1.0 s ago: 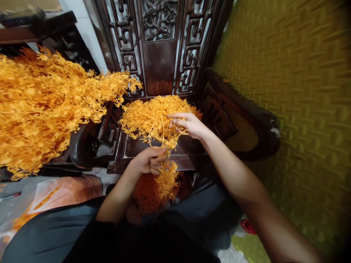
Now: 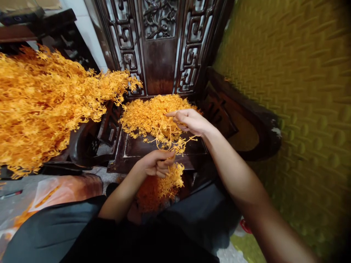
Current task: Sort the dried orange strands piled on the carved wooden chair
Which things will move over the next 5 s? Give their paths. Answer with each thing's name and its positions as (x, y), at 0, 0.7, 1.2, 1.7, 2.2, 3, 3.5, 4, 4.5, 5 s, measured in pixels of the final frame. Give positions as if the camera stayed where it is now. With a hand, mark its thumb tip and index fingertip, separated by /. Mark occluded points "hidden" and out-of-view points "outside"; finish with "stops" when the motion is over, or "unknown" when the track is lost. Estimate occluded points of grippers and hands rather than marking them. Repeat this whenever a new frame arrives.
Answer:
branching dried orange sprig: (172, 151) (169, 142) (166, 144) (169, 146) (169, 151) (169, 154) (169, 159) (165, 164) (169, 158) (160, 148)
left hand: (176, 154)/(163, 163) (171, 142)/(161, 151) (168, 144)/(159, 153) (175, 149)/(165, 157) (173, 153)/(161, 162) (175, 151)/(168, 160) (180, 159)/(171, 168) (176, 167)/(163, 173) (162, 158)/(149, 168) (163, 150)/(155, 161)
right hand: (176, 113)/(173, 119) (175, 104)/(178, 112) (175, 112)/(177, 118) (166, 126)/(173, 125) unknown

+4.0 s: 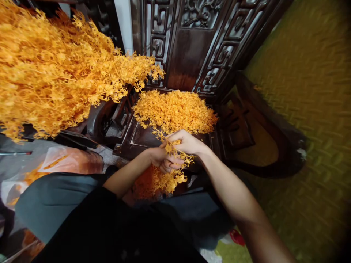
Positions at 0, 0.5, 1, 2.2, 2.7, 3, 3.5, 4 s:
branching dried orange sprig: (175, 157) (178, 153) (173, 141) (174, 139) (158, 126) (158, 127) (169, 134) (138, 137)
left hand: (186, 163)/(170, 165) (177, 151)/(159, 158) (178, 143)/(166, 152) (175, 135)/(163, 147) (163, 118)/(170, 132) (170, 128)/(175, 136) (176, 130)/(158, 145) (153, 154)/(161, 171)
right hand: (166, 149)/(161, 149) (206, 116)/(206, 117) unknown

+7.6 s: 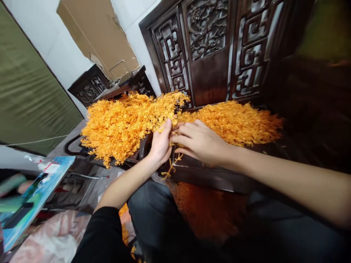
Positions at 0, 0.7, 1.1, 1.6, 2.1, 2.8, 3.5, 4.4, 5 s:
branching dried orange sprig: (171, 142) (167, 135) (186, 141) (206, 159) (204, 163) (201, 170) (200, 166) (201, 171) (195, 164)
left hand: (172, 117)/(178, 122) (169, 119)/(169, 131) (191, 138)/(193, 144) (212, 148)/(218, 155) (200, 157)/(210, 168) (211, 158)/(203, 166) (207, 161)/(199, 167) (208, 164)/(201, 163) (193, 153)/(192, 153)
right hand: (176, 147)/(173, 142) (183, 175)/(179, 179) (212, 105)/(205, 109) (201, 117)/(213, 123) (234, 107)/(232, 112) unknown

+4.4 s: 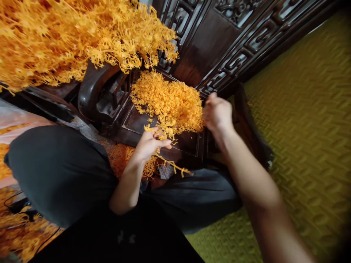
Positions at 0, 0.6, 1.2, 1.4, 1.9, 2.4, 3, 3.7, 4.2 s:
branching dried orange sprig: (162, 142) (158, 134) (149, 130) (158, 130) (154, 131) (149, 130) (153, 133) (165, 136) (170, 139)
left hand: (174, 139)/(165, 135) (161, 123)/(160, 122) (156, 121)/(148, 123) (161, 121)/(155, 122) (163, 122)/(155, 123) (153, 118)/(146, 120) (157, 123)/(152, 124) (164, 121)/(157, 127) unknown

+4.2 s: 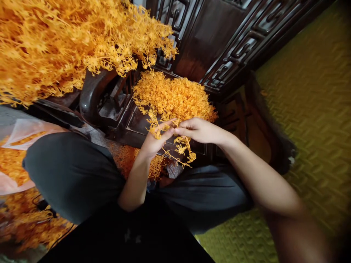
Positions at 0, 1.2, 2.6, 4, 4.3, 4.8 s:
branching dried orange sprig: (171, 139) (162, 134) (153, 135) (134, 130) (146, 129) (133, 131)
right hand: (172, 132)/(188, 136) (186, 120)/(182, 118) (192, 98)/(189, 103) (180, 118)/(182, 121) (181, 116)/(177, 116) (221, 78)/(221, 92)

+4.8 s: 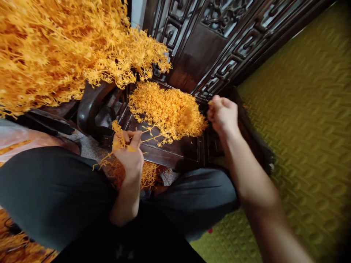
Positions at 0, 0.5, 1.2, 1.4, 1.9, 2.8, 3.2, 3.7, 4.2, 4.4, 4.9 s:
branching dried orange sprig: (132, 142) (146, 137) (163, 152) (162, 148) (158, 148) (154, 143) (158, 143) (159, 144) (162, 141) (139, 140) (162, 152)
left hand: (145, 132)/(132, 141) (152, 130)/(142, 132) (172, 151)/(164, 132) (163, 143)/(160, 136) (157, 142)/(150, 134) (154, 140)/(151, 132) (153, 138)/(147, 132) (154, 142)/(144, 136) (151, 139)/(141, 141) (137, 136)/(123, 136) (162, 150)/(153, 140)
right hand: (212, 95)/(212, 107) (203, 68)/(198, 67) (164, 136)/(165, 134) (171, 134)/(172, 128) (172, 137)/(173, 123) (202, 107)/(202, 110) (165, 135)/(167, 132) (162, 142)/(159, 135) (170, 129)/(176, 132) (204, 105)/(212, 111) (164, 141)/(170, 142)

